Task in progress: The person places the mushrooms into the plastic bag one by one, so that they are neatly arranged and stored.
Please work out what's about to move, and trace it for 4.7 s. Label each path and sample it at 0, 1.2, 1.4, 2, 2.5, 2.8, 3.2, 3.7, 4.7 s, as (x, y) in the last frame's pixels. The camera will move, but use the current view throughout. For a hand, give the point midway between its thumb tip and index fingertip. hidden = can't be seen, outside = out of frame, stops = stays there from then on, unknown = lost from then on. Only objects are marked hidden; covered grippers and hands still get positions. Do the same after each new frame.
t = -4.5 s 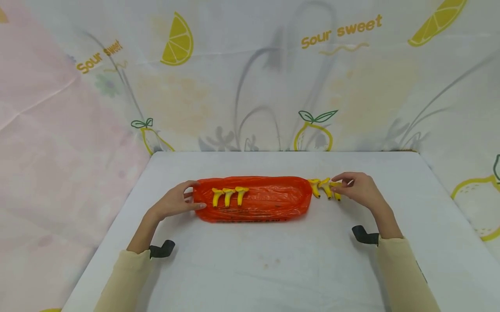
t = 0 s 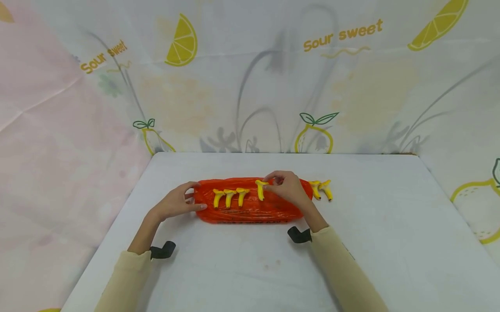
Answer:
small yellow mushroom: (260, 189) (253, 198) stops
right hand: (260, 185) (249, 194) (251, 193) (264, 187) (280, 183) (289, 180) (302, 178) (313, 181) (328, 186)

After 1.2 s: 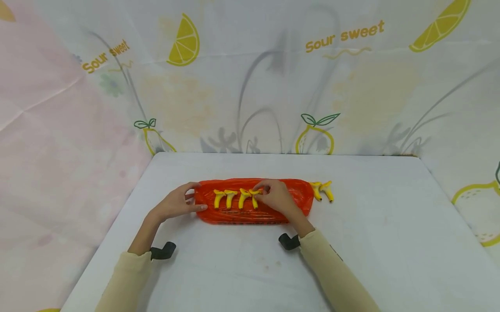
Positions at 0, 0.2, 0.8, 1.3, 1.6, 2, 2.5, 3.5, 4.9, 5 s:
small yellow mushroom: (327, 191) (327, 191) (327, 191) (327, 191) (327, 191) (327, 191) (327, 191) (332, 191) (333, 184) (334, 183)
right hand: (250, 194) (252, 193) (265, 188) (281, 184) (290, 181) (303, 179) (314, 182) (329, 188) (333, 182) (333, 181)

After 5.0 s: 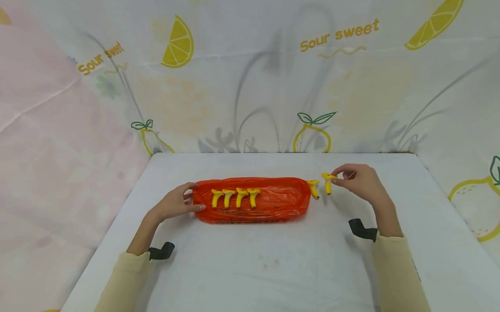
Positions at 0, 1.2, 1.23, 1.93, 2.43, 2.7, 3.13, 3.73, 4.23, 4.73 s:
small yellow mushroom: (328, 182) (305, 178) (304, 178) (289, 180) (279, 185) (273, 186) (266, 189) (264, 193) stops
right hand: (330, 180) (307, 174) (307, 174) (291, 176) (280, 179) (274, 181) (267, 184) (263, 188) stops

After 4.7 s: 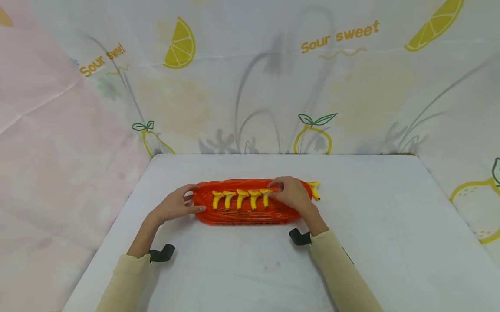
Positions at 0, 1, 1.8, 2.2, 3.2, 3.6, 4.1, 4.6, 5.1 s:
right hand: (266, 192) (283, 182) (303, 177) (309, 179) (311, 186) (313, 186) (317, 186) (319, 185) (320, 180)

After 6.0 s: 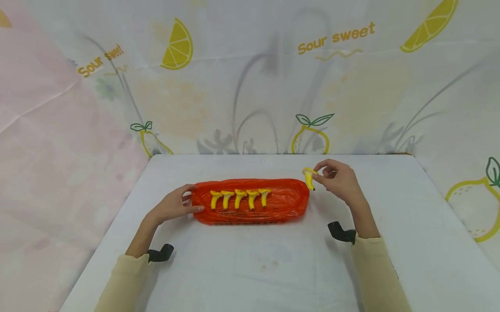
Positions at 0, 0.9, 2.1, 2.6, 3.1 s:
small yellow mushroom: (309, 179) (291, 183) (275, 193) (275, 197) hidden
right hand: (312, 174) (293, 178) (275, 189) (273, 193) unknown

